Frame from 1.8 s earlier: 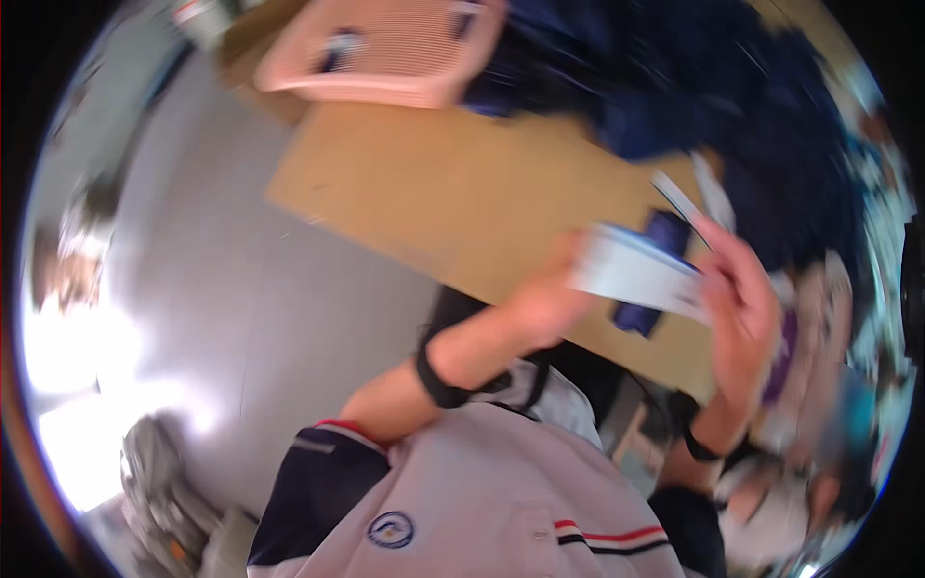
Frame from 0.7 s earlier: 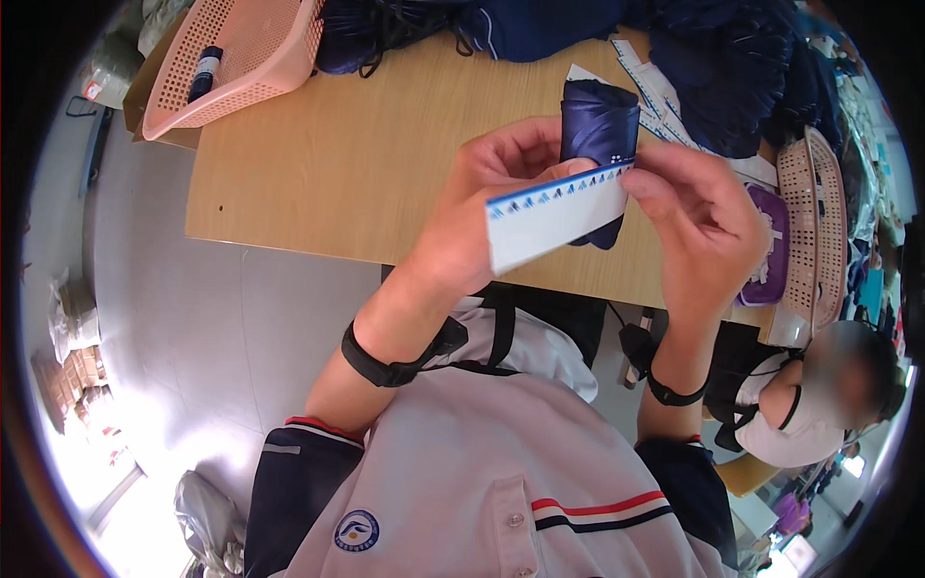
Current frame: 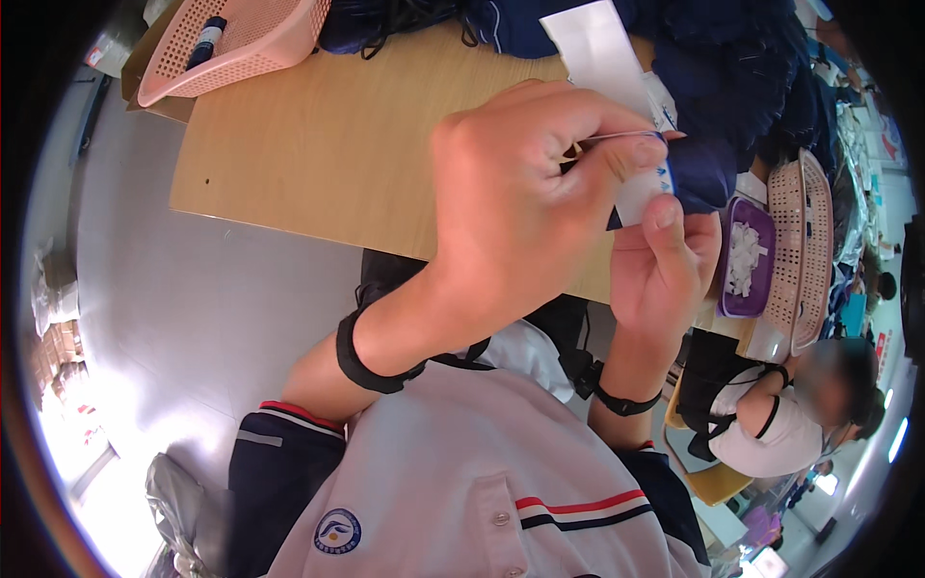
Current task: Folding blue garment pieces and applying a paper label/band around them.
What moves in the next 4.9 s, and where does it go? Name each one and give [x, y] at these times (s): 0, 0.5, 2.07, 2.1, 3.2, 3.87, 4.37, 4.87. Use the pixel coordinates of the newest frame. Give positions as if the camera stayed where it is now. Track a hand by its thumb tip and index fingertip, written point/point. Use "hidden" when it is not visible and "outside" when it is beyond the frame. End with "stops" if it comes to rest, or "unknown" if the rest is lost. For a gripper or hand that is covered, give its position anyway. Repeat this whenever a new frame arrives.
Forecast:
rolled navy fabric bundle: [672, 176] [689, 210] [705, 197] [706, 196] [586, 279] [725, 315] [741, 386] [594, 361]
white paper band with blue print: [636, 152] [691, 181] [693, 217] [694, 217] [605, 304] [744, 325] [763, 399] [608, 362]
small white backing paper scrap: hidden hidden hidden hidden [645, 239] [699, 337] hidden hidden
left hand: [630, 148]/[627, 133] [666, 199]/[661, 178] [657, 237]/[694, 198] [656, 236]/[693, 198] [649, 228]/[626, 220] [698, 323]/[708, 319] [767, 339]/[794, 341] [624, 351]/[671, 341]
right hand: [652, 201]/[662, 138] [694, 257]/[700, 168] [727, 228]/[688, 155] [727, 230]/[689, 155] [623, 329]/[655, 253] [762, 337]/[760, 308] [767, 399]/[769, 370] [664, 359]/[617, 338]

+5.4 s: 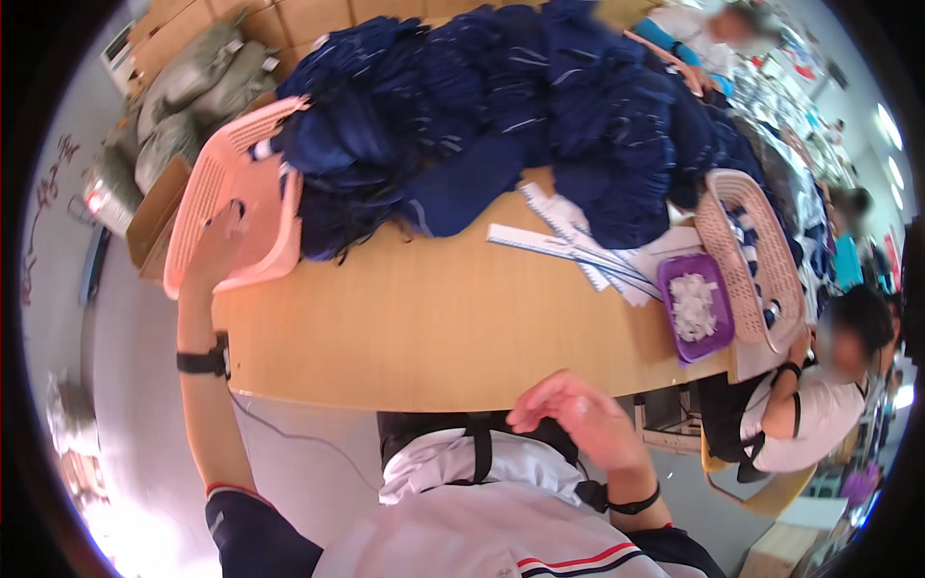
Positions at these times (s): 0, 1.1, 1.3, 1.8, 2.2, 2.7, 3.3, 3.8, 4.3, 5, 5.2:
rolled navy fabric bundle: [236, 214] [265, 241] stops
navy sock: hidden [420, 212] [492, 237] [518, 357] [516, 344] [482, 390] hidden hidden hidden hidden hidden
navy sock: hidden hidden [435, 201] [438, 208] [474, 166] [517, 236] [512, 349] [514, 337] [521, 339] [522, 337] [517, 330]
left hand: [229, 235]/[224, 210] [363, 359]/[364, 342] [372, 362]/[371, 343] [513, 390]/[518, 352] [510, 380]/[514, 340] [525, 239]/[497, 210] [506, 443]/[504, 433] [482, 422]/[497, 408] [497, 420]/[512, 408] [504, 406]/[526, 379] [508, 401]/[524, 359]
right hand: [581, 397]/[527, 409] [460, 206]/[455, 198] [561, 171]/[552, 124] [425, 193]/[427, 172] [498, 127]/[504, 114] [573, 170]/[556, 104] [546, 255]/[542, 246] [537, 251]/[537, 248] [526, 262]/[528, 251] [526, 271]/[505, 256] [538, 284]/[509, 262]

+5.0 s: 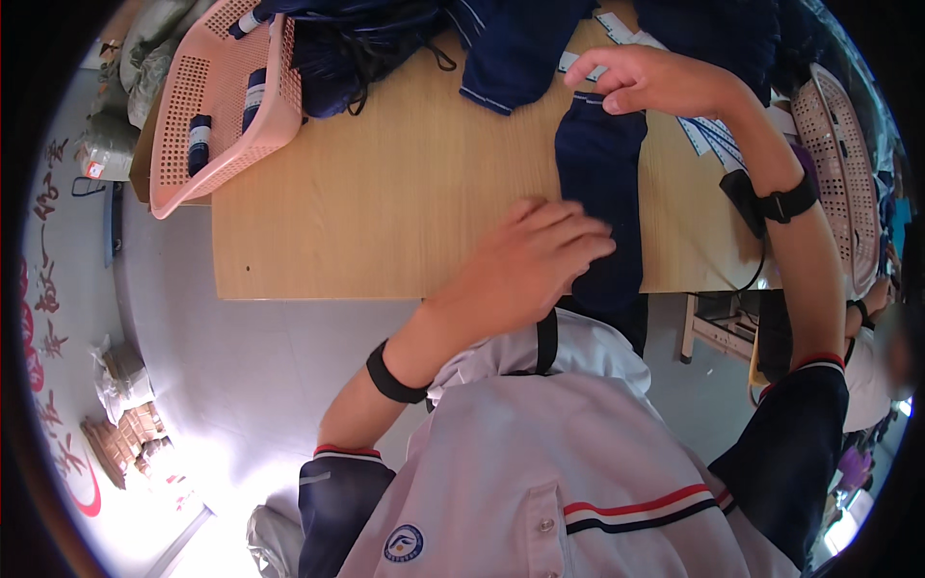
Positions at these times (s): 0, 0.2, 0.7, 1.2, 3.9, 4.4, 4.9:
navy sock: [601, 191] [596, 180] [597, 204] [612, 261] [691, 140] stops
left hand: [571, 280]/[603, 248] [575, 274]/[599, 220] [569, 283]/[565, 213] [545, 333]/[561, 289] unknown
right hand: [606, 106]/[575, 84] [626, 123]/[588, 88] [609, 273]/[600, 254] [642, 289]/[641, 248] unknown

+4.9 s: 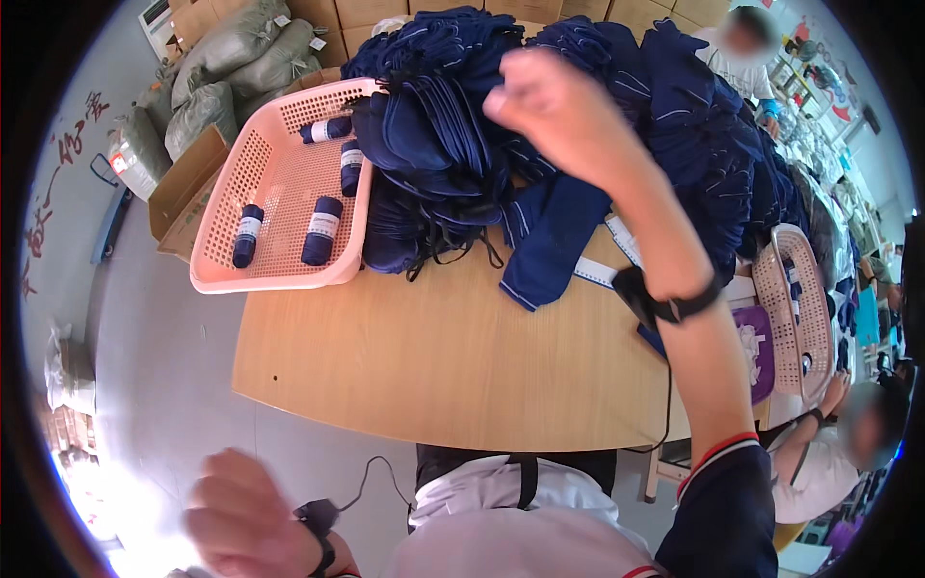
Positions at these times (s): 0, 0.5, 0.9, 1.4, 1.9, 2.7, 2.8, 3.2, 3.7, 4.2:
navy sock: [650, 337] [650, 337] [650, 337] [650, 337] [650, 337] [650, 337] [650, 337] [650, 337] [650, 337] [669, 323]
navy eye mask with black straps: [419, 127] [586, 79] [619, 378] [609, 381] [599, 386] [604, 387] [610, 388] [609, 387] [599, 380] [610, 379]
left hand: [225, 524]/[246, 502] outside [568, 345]/[585, 311] [586, 400]/[626, 356] [579, 406]/[624, 347] [589, 410]/[618, 353] [593, 419]/[623, 353] [589, 416]/[628, 339] [580, 433]/[617, 396] [586, 432]/[624, 397]
right hand: [510, 100]/[519, 75] [660, 70]/[650, 53] [626, 311]/[614, 289] [639, 417]/[628, 410] [623, 391]/[620, 402] [571, 550]/[558, 492] [578, 551]/[563, 492] [614, 393]/[627, 405] [610, 375]/[628, 378] [671, 306]/[680, 282]

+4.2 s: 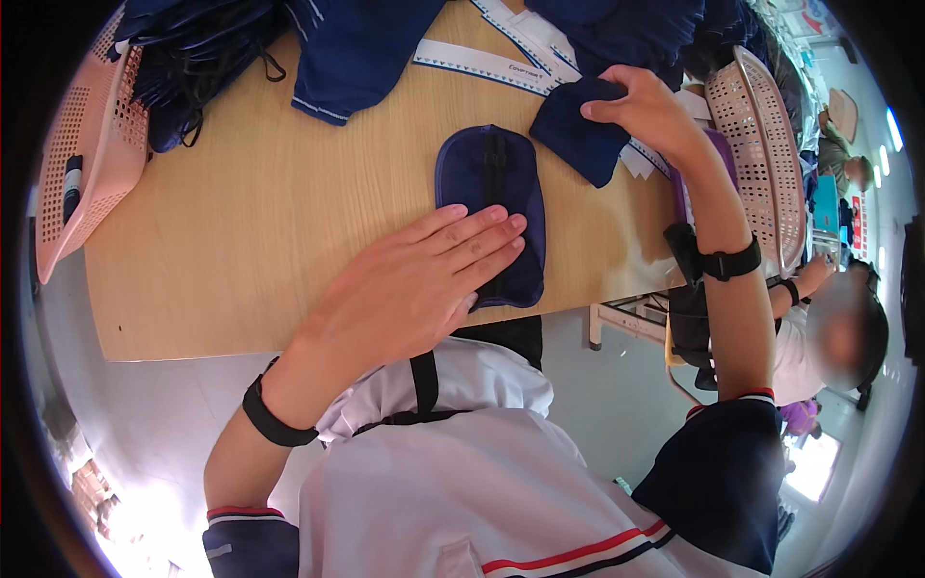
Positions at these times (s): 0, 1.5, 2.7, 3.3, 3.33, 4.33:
navy sock: [581, 130] [563, 191] [554, 194] [563, 234] [562, 233] [463, 177]
navy eye mask with black straps: [491, 212] [428, 175] [417, 169] [419, 174] [418, 173] [487, 256]
left hand: [466, 297]/[515, 240] [411, 266]/[466, 199] [395, 250]/[448, 185] [389, 249]/[449, 186] [388, 249]/[449, 185] [432, 275]/[477, 223]
right hand: [583, 109]/[595, 83] [566, 289]/[572, 241] [560, 86]/[561, 60] [579, 295]/[574, 264] [577, 302]/[569, 272] [450, 114]/[432, 112]

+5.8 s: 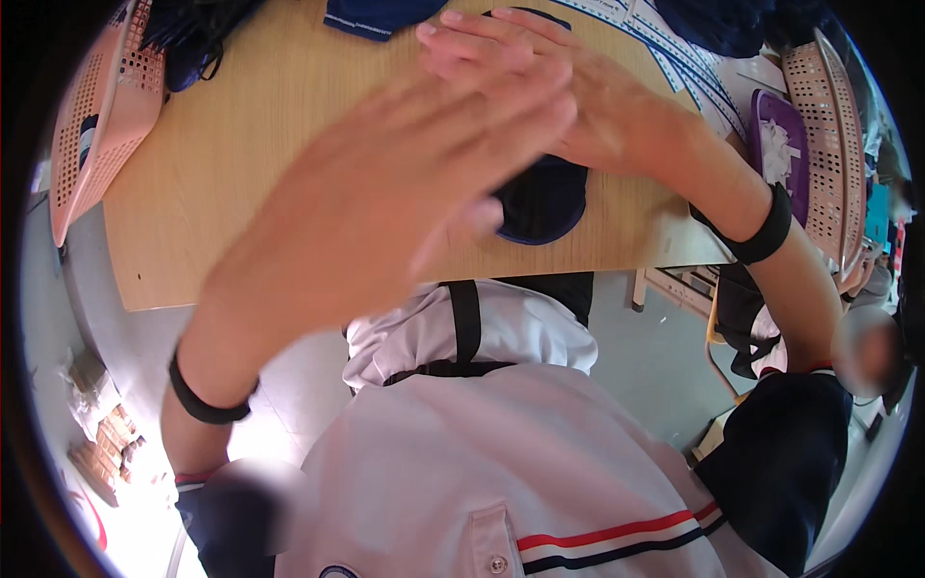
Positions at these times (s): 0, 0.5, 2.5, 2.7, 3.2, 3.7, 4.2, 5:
navy sock: [528, 109] [533, 94] [494, 113] [511, 121] [549, 141] [561, 138] [560, 142] hidden
navy eye mask with black straps: [541, 188] [536, 138] [534, 210] [534, 198] [538, 192] [547, 183] [558, 182] [572, 168]
left hand: [486, 248]/[574, 143] [497, 211]/[573, 108] [482, 246]/[561, 197] [480, 216]/[523, 153] [503, 175]/[527, 155] [500, 189]/[524, 166] [504, 219]/[541, 179] [527, 178]/[540, 158]
right hand: [493, 123]/[441, 60] [503, 29]/outside [546, 136]/[536, 116] [549, 153]/[538, 123] [557, 166]/[545, 135] [569, 161]/[539, 126] [559, 175]/[547, 144] [561, 160]/[539, 140]

